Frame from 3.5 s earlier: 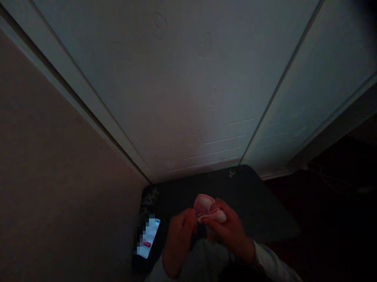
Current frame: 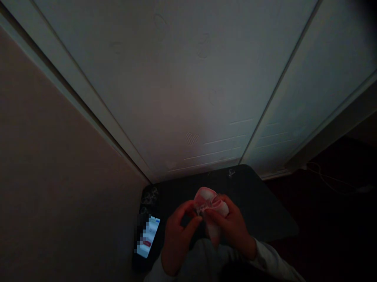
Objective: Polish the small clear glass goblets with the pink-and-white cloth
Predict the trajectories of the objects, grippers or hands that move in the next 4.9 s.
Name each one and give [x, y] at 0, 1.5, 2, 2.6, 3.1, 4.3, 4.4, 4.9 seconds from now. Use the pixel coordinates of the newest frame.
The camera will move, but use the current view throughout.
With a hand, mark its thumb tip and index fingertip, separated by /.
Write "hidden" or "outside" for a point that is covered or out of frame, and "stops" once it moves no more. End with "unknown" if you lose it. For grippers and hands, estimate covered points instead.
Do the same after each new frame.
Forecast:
left hand: [197, 216]/[196, 205] [200, 215]/[197, 201] [198, 215]/[196, 202] [197, 213]/[195, 202] [195, 209]/[193, 202] [196, 213]/[195, 201] [197, 213]/[195, 202] [191, 207]/[193, 203]
right hand: [205, 210]/[213, 209] [204, 206]/[211, 207] [205, 208]/[211, 208] [205, 208]/[209, 209] [205, 208]/[205, 206] stops

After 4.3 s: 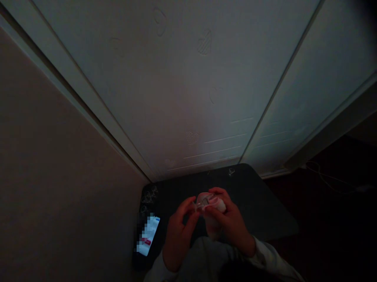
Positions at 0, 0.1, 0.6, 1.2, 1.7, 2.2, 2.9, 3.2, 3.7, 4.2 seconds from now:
small clear glass goblet: [201, 204] [201, 204] [201, 206] [200, 205] [200, 204] [200, 205] [200, 210] [200, 204] [195, 193] [193, 194]
pink-and-white cloth: [213, 205] [213, 205] [211, 206] [212, 206] [212, 207] [213, 207] [213, 211] [214, 209] [213, 197] [210, 196]
left hand: [197, 212]/[195, 200] [197, 212]/[195, 201] [191, 206]/[193, 202] [196, 211]/[195, 201] [196, 213]/[192, 196] [198, 214]/[196, 203] [200, 215]/[198, 216] [196, 209]/[194, 214] [194, 198]/[193, 197] [202, 206]/[189, 186]
right hand: [206, 207]/[206, 205] [206, 207]/[206, 205] [204, 209]/[205, 207] [206, 208]/[206, 206] [206, 207]/[206, 204] [207, 207]/[206, 203] [209, 207]/[209, 202] [208, 204]/[209, 201] [207, 194]/[208, 192] [202, 194]/[207, 188]

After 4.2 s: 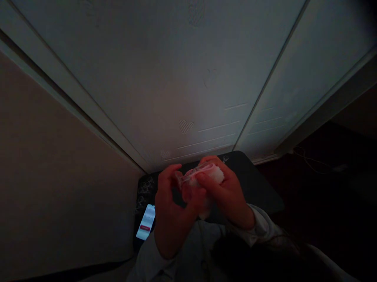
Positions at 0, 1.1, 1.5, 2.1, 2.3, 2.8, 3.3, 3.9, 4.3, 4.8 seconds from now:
right hand: [196, 175]/[201, 169] [190, 175]/[197, 170] [190, 175]/[197, 170] [190, 178]/[196, 174] [191, 180]/[196, 177] [193, 182]/[196, 181] [195, 181]/[198, 179] [193, 185]/[194, 185] [197, 180]/[198, 178] [195, 184]/[196, 182]

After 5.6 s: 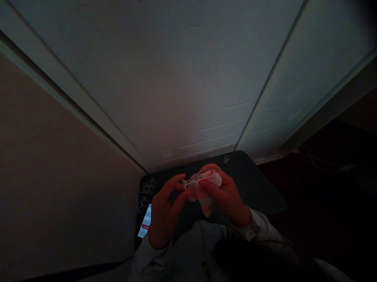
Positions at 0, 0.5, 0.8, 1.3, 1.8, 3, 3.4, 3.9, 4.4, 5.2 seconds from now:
left hand: [185, 190]/[184, 177] [181, 185]/[182, 181] [189, 191]/[189, 179] [189, 193]/[189, 184] [184, 184]/[189, 188] [189, 189]/[194, 181] [192, 190]/[193, 184] [193, 190]/[194, 183] [193, 189]/[195, 181] [195, 191]/[196, 183]
right hand: [199, 182]/[200, 179] [196, 184]/[197, 183] [200, 179]/[201, 177] [199, 183]/[200, 178] [196, 185]/[197, 182] [199, 184]/[201, 184] [198, 188]/[200, 186] [203, 187]/[200, 184] [206, 178]/[198, 181] [207, 177]/[198, 174]

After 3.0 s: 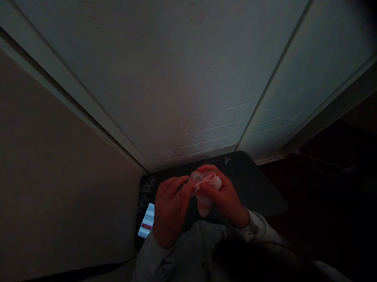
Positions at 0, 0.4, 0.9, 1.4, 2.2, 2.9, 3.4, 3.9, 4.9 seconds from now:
right hand: [199, 184]/[201, 184] [198, 188]/[200, 186] [203, 187]/[200, 184] [206, 178]/[198, 181] [207, 177]/[198, 174] [197, 188]/[199, 184] [200, 189]/[199, 186] [211, 185]/[200, 185] [203, 195]/[196, 186]

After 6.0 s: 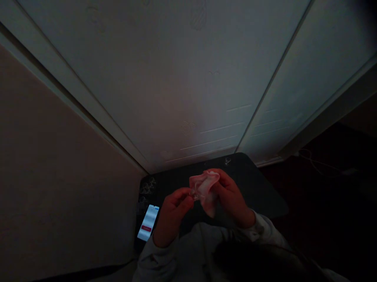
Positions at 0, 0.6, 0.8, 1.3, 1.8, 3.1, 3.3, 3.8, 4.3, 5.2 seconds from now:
small clear glass goblet: [194, 190] [191, 188] [196, 187] [198, 186] [197, 195] [202, 194] [202, 197] [206, 192] [202, 191] [197, 191]
pink-and-white cloth: [206, 188] [206, 188] [205, 190] [209, 191] [210, 188] [213, 191] [213, 189] [214, 191] [211, 190] [213, 188]
left hand: [193, 196]/[197, 194] [191, 190]/[193, 188] [193, 191]/[196, 188] [197, 199]/[198, 186] [201, 201]/[197, 190] [199, 200]/[199, 198] [201, 201]/[201, 198] [202, 202]/[201, 200] [197, 201]/[197, 198] [196, 195]/[195, 186]
right hand: [208, 179]/[202, 176] [213, 179]/[198, 175] [211, 182]/[197, 174] [209, 182]/[201, 177] [212, 172]/[208, 185] [213, 170]/[206, 181] [202, 183]/[205, 189] [216, 171]/[207, 185] [207, 181]/[201, 179] [206, 179]/[205, 189]

